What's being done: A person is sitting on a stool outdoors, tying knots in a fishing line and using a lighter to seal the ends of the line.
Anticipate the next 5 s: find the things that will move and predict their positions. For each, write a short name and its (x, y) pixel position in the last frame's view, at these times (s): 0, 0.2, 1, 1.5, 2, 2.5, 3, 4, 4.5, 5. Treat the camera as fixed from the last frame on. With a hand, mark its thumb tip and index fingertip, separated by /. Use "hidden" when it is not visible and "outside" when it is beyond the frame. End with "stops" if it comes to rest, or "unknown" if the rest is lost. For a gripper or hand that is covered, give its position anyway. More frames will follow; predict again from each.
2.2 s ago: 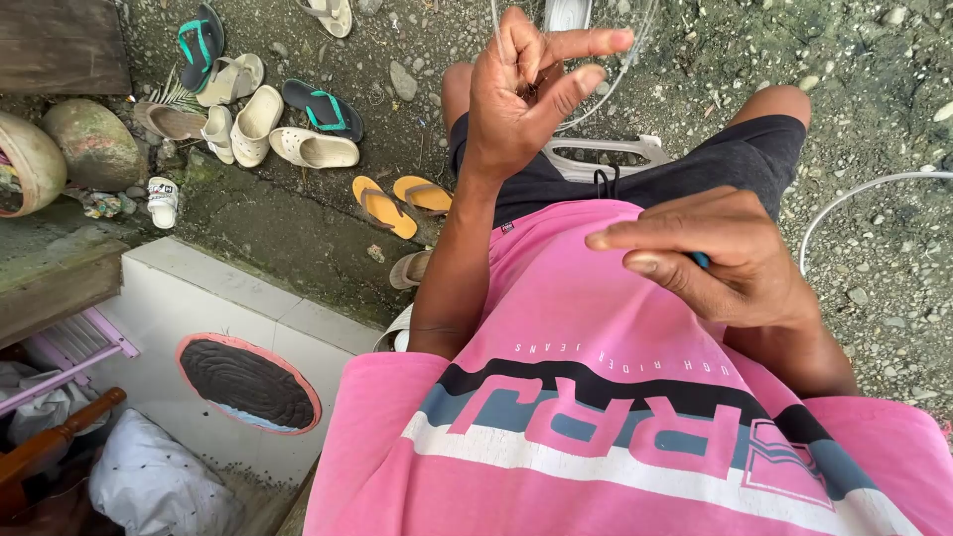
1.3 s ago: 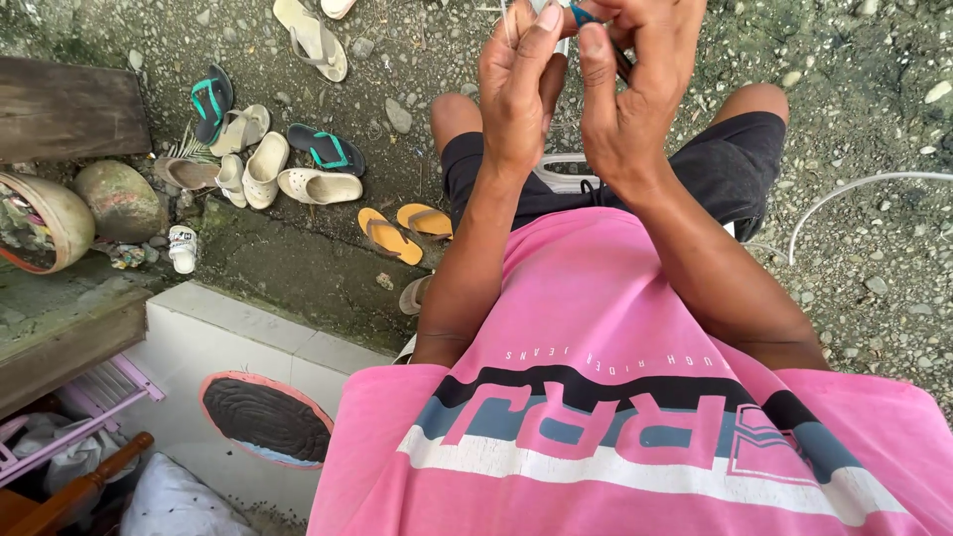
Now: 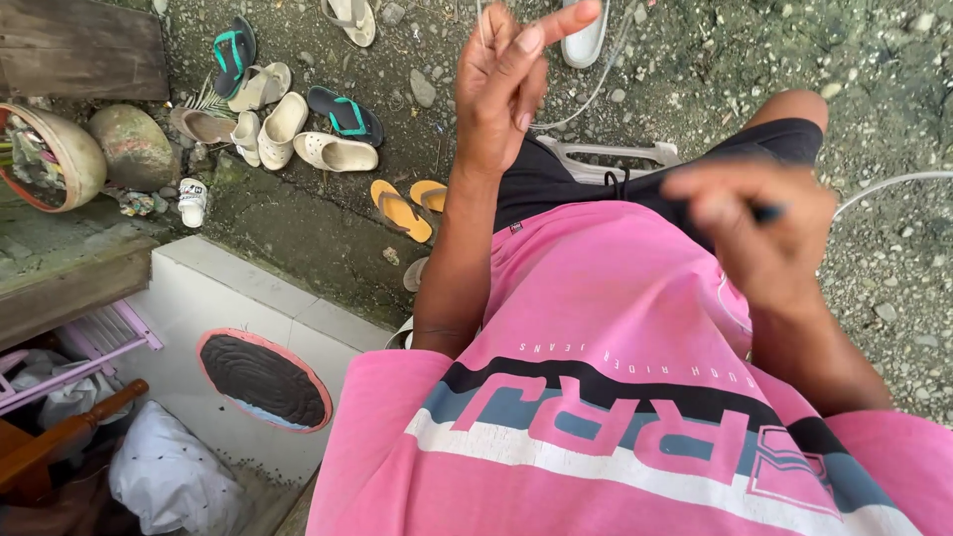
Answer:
blue netting needle: (765, 213) (715, 36) (705, 72) (727, 47) (736, 57) (742, 58) (787, 65) (810, 59) (811, 71) (780, 76)
clear fishing line: (596, 89) (591, 93) (598, 131) (622, 122) (647, 126) (663, 118) (671, 116) (708, 101) (740, 56) (672, 142)
left hand: (532, 34)/(502, 58) (548, 56)/(505, 48) (617, 51)/(615, 36) (618, 48)/(617, 37) (628, 39)/(628, 31) (649, 36)/(636, 8) (656, 41)/(665, 52) (704, 46)/(704, 39) (719, 59)/(746, 27) (719, 57)/(733, 39)
right hand: (704, 195)/(681, 184) (647, 28)/(662, 3) (619, 109)/(647, 89) (681, 17)/(692, 24) (705, 17)/(709, 29) (698, 27)/(700, 37) (752, 21)/(750, 27) (776, 16)/(775, 24) (767, 30)/(772, 36) (736, 39)/(741, 44)

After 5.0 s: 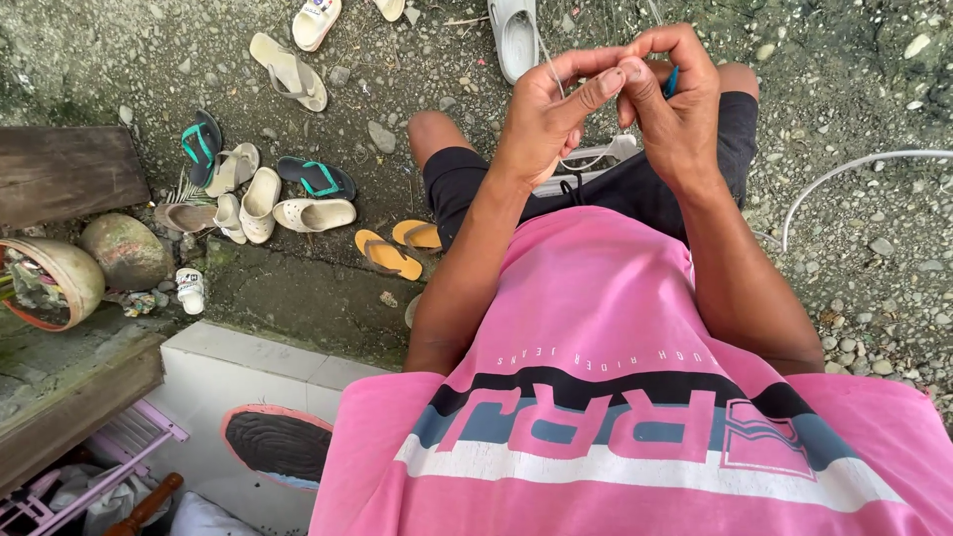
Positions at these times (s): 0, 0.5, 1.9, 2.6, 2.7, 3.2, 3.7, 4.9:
blue netting needle: (672, 82) (676, 79) (734, 262) (556, 56) (572, 29) (613, 35) (630, 15) (491, 127)
clear fishing line: (596, 158) (598, 150) (581, 127) (488, 94) (538, 101) (550, 80) (560, 48) (489, 51)
left hand: (614, 77)/(625, 55) (580, 86)/(585, 77) (568, 110)/(565, 84) (504, 87)/(516, 89) (494, 88)/(504, 91) (481, 53)/(492, 58) (518, 60)/(529, 68) (476, 96)/(498, 103)
right hand: (623, 59)/(630, 61) (633, 53)/(641, 54) (683, 299)/(656, 281) (546, 43)/(553, 43) (541, 23)/(550, 9) (559, 54)/(570, 46) (596, 21)/(596, 16) (551, 128)/(530, 159)

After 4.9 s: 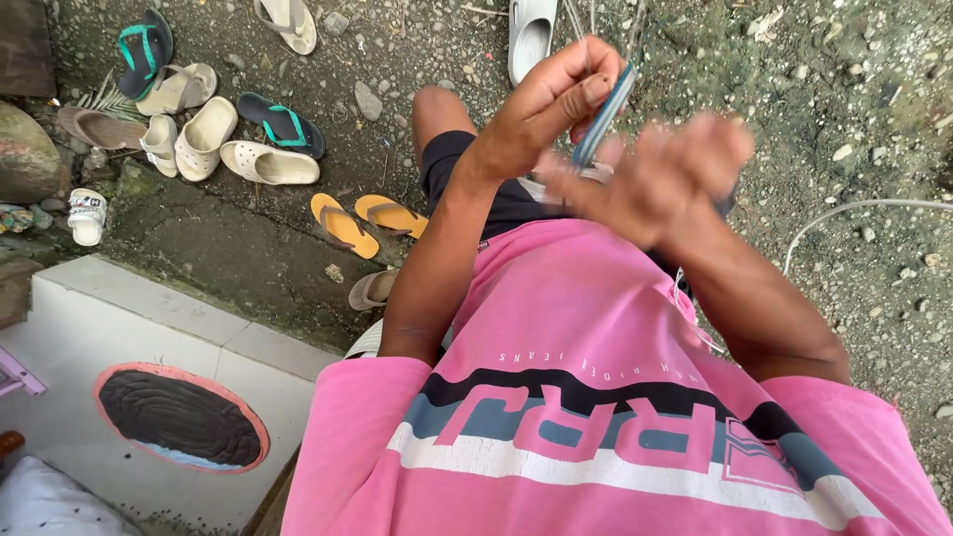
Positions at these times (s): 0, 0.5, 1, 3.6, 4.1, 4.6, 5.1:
blue netting needle: (603, 116) (641, 227) (662, 53) hidden hidden hidden (633, 87)
clear fishing line: (633, 37) (597, 32) (600, 45) (614, 91) (618, 80) (582, 66) (617, 47)
left hand: (608, 79)/(613, 94) (592, 122)/(570, 102) (547, 50)/(555, 94) (577, 70)/(573, 69) (575, 68)/(570, 68) (548, 56)/(550, 87) (572, 64)/(569, 98)
right hand: (667, 133)/(673, 156) (628, 237)/(630, 221) (638, 78)/(615, 0) (724, 57)/(743, 59) (596, 35)/(630, 45) unknown

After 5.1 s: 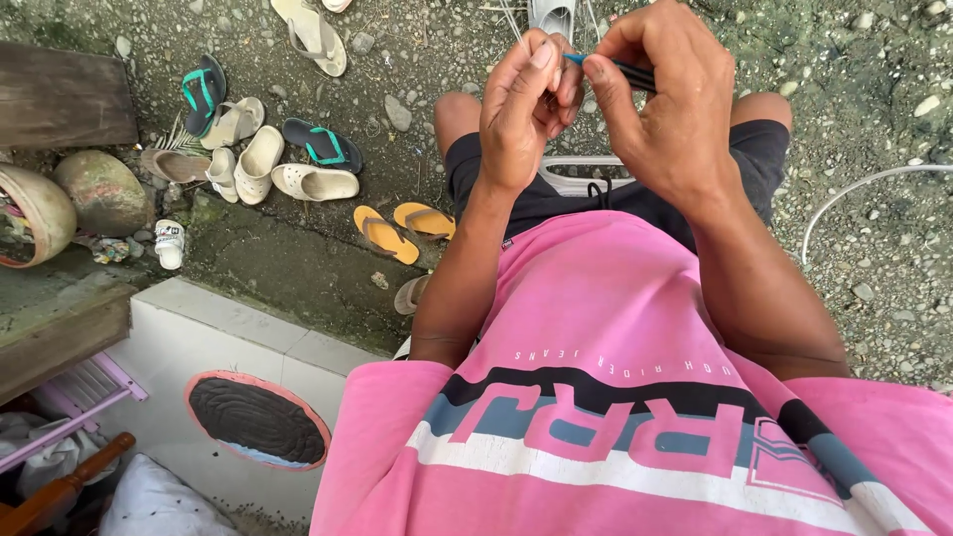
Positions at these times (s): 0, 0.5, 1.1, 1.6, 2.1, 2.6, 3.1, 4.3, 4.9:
blue netting needle: (614, 69) (632, 75) (663, 85) (591, 42) (597, 249) (786, 87) (799, 112) (572, 113) (578, 63)
clear fishing line: (593, 30) (620, 28) (645, 24) outside (639, 38) (609, 85) (606, 93) (506, 107) (492, 63)
left hand: (546, 54)/(552, 88) (567, 54)/(570, 88) (598, 53)/(598, 87) (592, 43)/(598, 77) (594, 53)/(595, 81) (580, 110)/(566, 60) (555, 92)/(565, 90) (469, 128)/(535, 135) (529, 179)/(544, 112)
right hand: (592, 51)/(611, 62) (612, 56)/(630, 67) (650, 54)/(656, 65) (645, 44)/(615, 37) (609, 247)/(579, 221) (717, 90)/(701, 85) (738, 103)/(739, 90) (565, 107)/(578, 109) (485, 215)/(474, 208)

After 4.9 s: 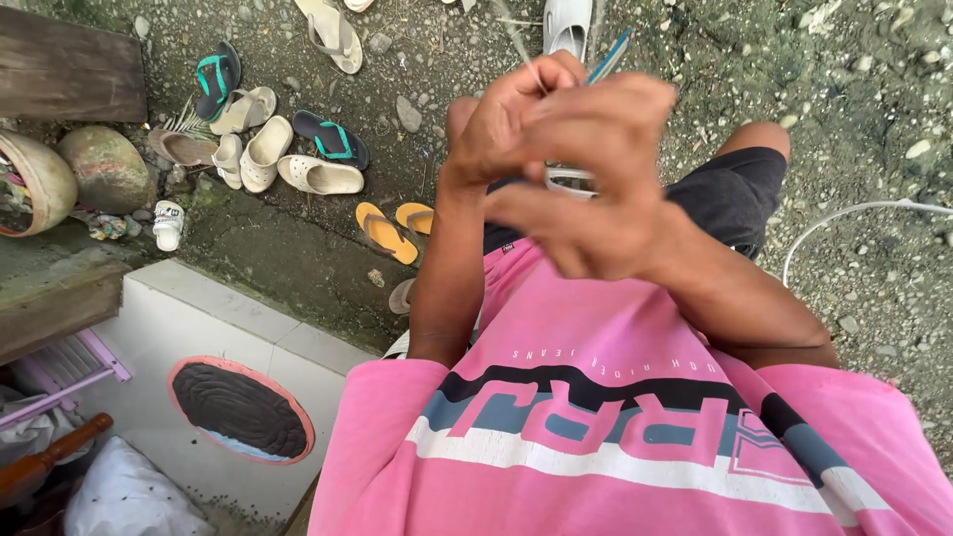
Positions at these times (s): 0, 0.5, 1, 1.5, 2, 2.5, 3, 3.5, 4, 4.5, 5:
blue netting needle: (606, 63) (487, 215) (584, 176) (685, 28) (655, 202) (591, 107) (624, 175) (660, 248) (704, 80) (771, 90) (749, 93)
clear fishing line: (524, 57) (540, 66) (517, 67) (505, 62) (510, 63) (497, 70) (535, 57) (538, 44) (608, 98) (655, 134) (654, 142)
left hand: (550, 169)/(567, 109) (577, 153)/(581, 100) (563, 165)/(551, 105) (557, 128)/(537, 121) (579, 138)/(538, 127) (524, 96)/(539, 133) (564, 88)/(586, 115) (560, 85)/(569, 120) (583, 86)/(603, 87) (612, 46)/(612, 74) (650, 104)/(591, 107)
right hand: (512, 193)/(500, 187) (456, 233)/(454, 230) (590, 160)/(597, 151) (662, 84)/(696, 59) (605, 221)/(560, 175) (583, 91)/(589, 84) (607, 120)/(587, 109) (639, 255)/(595, 219) (656, 78)/(661, 83) (701, 93)/(728, 84) (686, 101)/(714, 91)

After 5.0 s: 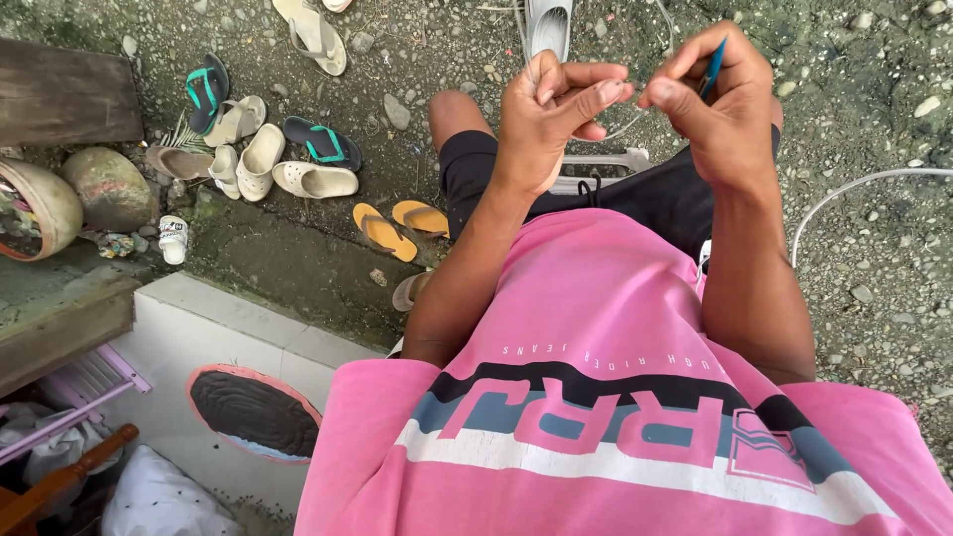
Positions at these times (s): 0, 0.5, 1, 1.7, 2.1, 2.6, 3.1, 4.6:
blue netting needle: (712, 70) (694, 63) (724, 29) (521, 79) (591, 92) (578, 91) (617, 80) (656, 188)
clear fishing line: (619, 128) (608, 125) (594, 138) (505, 88) (537, 131) (546, 108) (535, 127) (544, 124)
left hand: (610, 90)/(552, 98) (582, 104)/(541, 111) (569, 100)/(562, 110) (559, 116)/(527, 114) (438, 150)/(487, 116) (543, 148)/(494, 115) (495, 102)/(496, 121) (498, 96)/(514, 122)
right hand: (647, 84)/(677, 71) (647, 67)/(674, 62) (716, 53)/(692, 22) (536, 85)/(536, 66) (563, 98)/(582, 100) (563, 95)/(551, 78) (577, 103)/(593, 74) (584, 205)/(554, 195)

